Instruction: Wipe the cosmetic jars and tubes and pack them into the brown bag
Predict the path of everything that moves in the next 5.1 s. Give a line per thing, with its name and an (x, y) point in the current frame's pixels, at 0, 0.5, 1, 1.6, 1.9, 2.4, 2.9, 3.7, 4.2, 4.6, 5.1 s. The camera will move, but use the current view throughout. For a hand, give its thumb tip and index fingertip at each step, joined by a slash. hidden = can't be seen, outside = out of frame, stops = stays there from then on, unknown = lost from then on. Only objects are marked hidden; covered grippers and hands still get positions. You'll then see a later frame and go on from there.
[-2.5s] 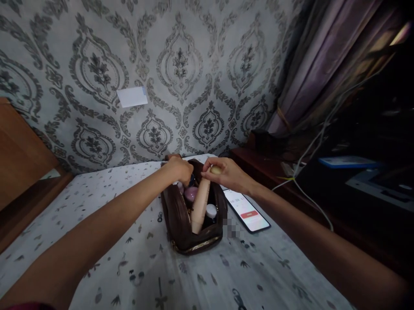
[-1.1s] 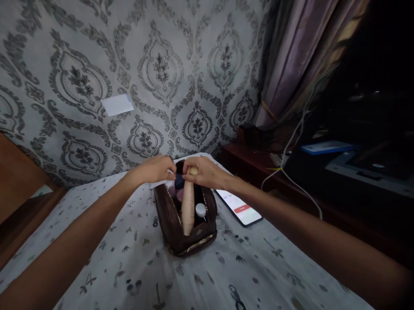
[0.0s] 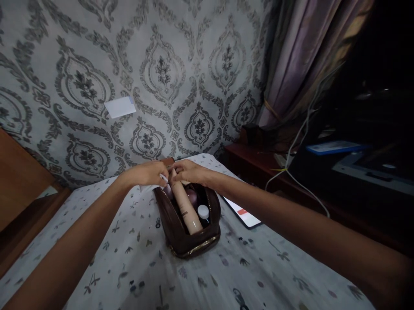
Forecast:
beige cosmetic tube: (186, 208) (187, 206) (185, 205) (183, 193) (184, 194) (185, 198) stops
small yellow jar: hidden hidden hidden hidden hidden (201, 198) (192, 218) (171, 262) (179, 251) (176, 253) (173, 255)
white wipe: (164, 178) (164, 175) (167, 176) (171, 181) (173, 184) (178, 191) (186, 216) (163, 259) (166, 269) (189, 279) outside
left hand: (164, 184)/(166, 185) (166, 179)/(170, 182) (169, 178)/(178, 176) (171, 178)/(179, 178) (169, 177)/(178, 176) (187, 172)/(192, 170) (183, 184)/(181, 209) (171, 218)/(167, 221) (184, 263)/(185, 243) (183, 253)/(188, 235) (153, 229)/(175, 221)
right hand: (174, 180)/(166, 175) (174, 178)/(171, 174) (181, 187)/(179, 189) (188, 216)/(189, 218) (190, 218)/(189, 221) (201, 167)/(194, 181) (186, 223)/(174, 199) (164, 289)/(170, 256) (179, 263)/(178, 245) (173, 280)/(166, 263) (162, 277)/(164, 242)

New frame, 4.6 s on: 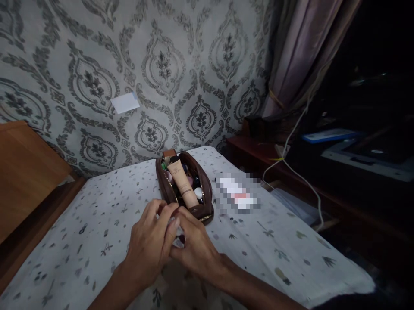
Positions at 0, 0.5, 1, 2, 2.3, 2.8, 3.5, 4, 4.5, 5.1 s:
beige cosmetic tube: (182, 183) (182, 183) (182, 183) (182, 183) (182, 183) (179, 176) (190, 181) (193, 179) (192, 179) (188, 177)
small yellow jar: (170, 219) (167, 221) (167, 221) (174, 236) (177, 228) (168, 188) (181, 190) hidden hidden (181, 195)
white wipe: (178, 235) (165, 257) (160, 247) (160, 270) (165, 229) (160, 192) (173, 184) (177, 186) (184, 194) (171, 188)
left hand: (174, 217)/(180, 207) (152, 200)/(171, 198) (175, 226)/(173, 208) (180, 242)/(177, 240) (182, 231)/(177, 224) (171, 191)/(167, 183) (180, 187)/(179, 181) (180, 190)/(178, 185) (184, 198)/(179, 194) (176, 192)/(174, 190)
right hand: (168, 238)/(161, 225) (157, 232)/(161, 211) (171, 225)/(164, 210) (172, 253)/(163, 229) (182, 236)/(169, 220) (194, 201)/(185, 205) (202, 189)/(189, 194) (200, 187)/(189, 177) (200, 188)/(188, 179) (199, 187)/(184, 181)

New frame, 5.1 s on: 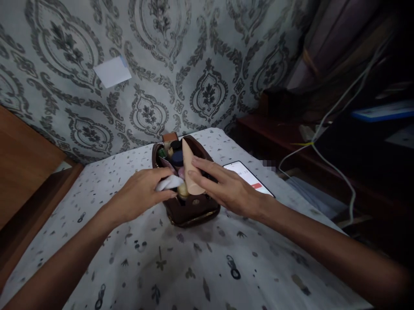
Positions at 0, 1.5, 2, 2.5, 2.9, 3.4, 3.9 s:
beige cosmetic tube: (191, 168) (184, 165) (189, 169) (191, 166) (190, 167) (190, 167) (180, 166)
white wipe: (169, 183) (171, 184) (183, 200) (186, 196) (188, 201) stops
left hand: (176, 188)/(173, 185) (171, 183)/(177, 184) (174, 198)/(188, 195) (175, 195)/(181, 195) (176, 200)/(184, 198) (178, 198)/(181, 198) (179, 204)/(181, 202)
right hand: (205, 182)/(186, 175) (203, 181)/(179, 171) (200, 188)/(186, 177) (199, 186)/(186, 181) (205, 189)/(188, 192) (202, 184)/(183, 180) (196, 191)/(179, 189)

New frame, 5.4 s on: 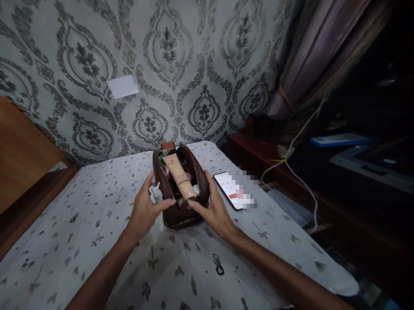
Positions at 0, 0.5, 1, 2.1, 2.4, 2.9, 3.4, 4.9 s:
beige cosmetic tube: (179, 177) (179, 177) (179, 177) (178, 172) (181, 171) (181, 168) (175, 169) (177, 171)
white wipe: (156, 195) (160, 194) (166, 185) (174, 174) (174, 174) (181, 175) (181, 174) (142, 187)
left hand: (171, 194)/(154, 170) (175, 196)/(159, 171) (175, 187)/(167, 168) (181, 175)/(169, 181) (181, 176)/(170, 179) (188, 177)/(186, 170) (187, 177)/(182, 167) (151, 149)/(155, 149)
right hand: (190, 200)/(205, 170) (191, 196)/(202, 171) (190, 193)/(201, 172) (188, 190)/(199, 173) (187, 189)/(198, 173) (185, 187)/(195, 168) (185, 188)/(195, 168) (182, 177)/(184, 163)

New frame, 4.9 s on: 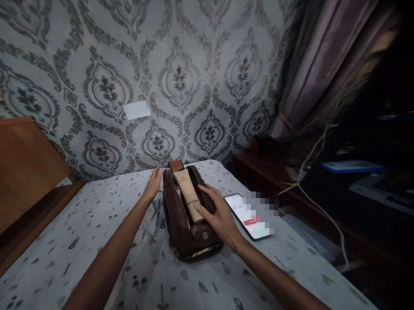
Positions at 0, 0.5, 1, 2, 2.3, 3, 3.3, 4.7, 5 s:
left hand: (161, 169)/(164, 168) (172, 161)/(175, 167) (176, 162)/(177, 166) (181, 171)/(177, 176) (179, 167)/(177, 173) (175, 162)/(172, 161) (178, 159)/(176, 160) (176, 155)/(175, 155) (175, 152)/(174, 152)
right hand: (196, 202)/(197, 186) (189, 210)/(188, 196) (193, 242)/(181, 203) (192, 227)/(182, 201) (193, 213)/(187, 195) (194, 211)/(184, 195) (194, 212)/(183, 195) (175, 218)/(182, 194) (176, 218)/(182, 193)

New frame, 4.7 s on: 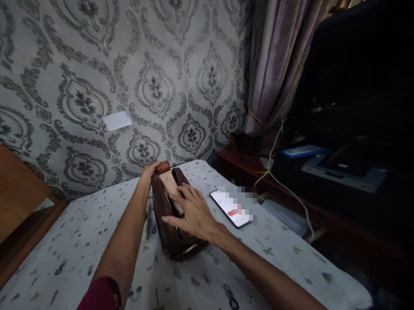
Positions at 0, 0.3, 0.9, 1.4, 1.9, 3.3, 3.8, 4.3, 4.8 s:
left hand: (161, 160)/(160, 160) (159, 157)/(160, 158) (166, 162)/(163, 160) (164, 168)/(164, 160) (166, 178)/(172, 173) (168, 202)/(171, 190) (178, 216)/(173, 196) (178, 217)/(176, 199) (173, 207)/(175, 193)
right hand: (162, 220)/(167, 196) (162, 219)/(167, 195) (162, 220)/(167, 195) (161, 220)/(168, 195) (163, 220)/(172, 186) (176, 231)/(185, 189) (182, 226)/(185, 193) (186, 227)/(186, 195) (171, 224)/(182, 196)

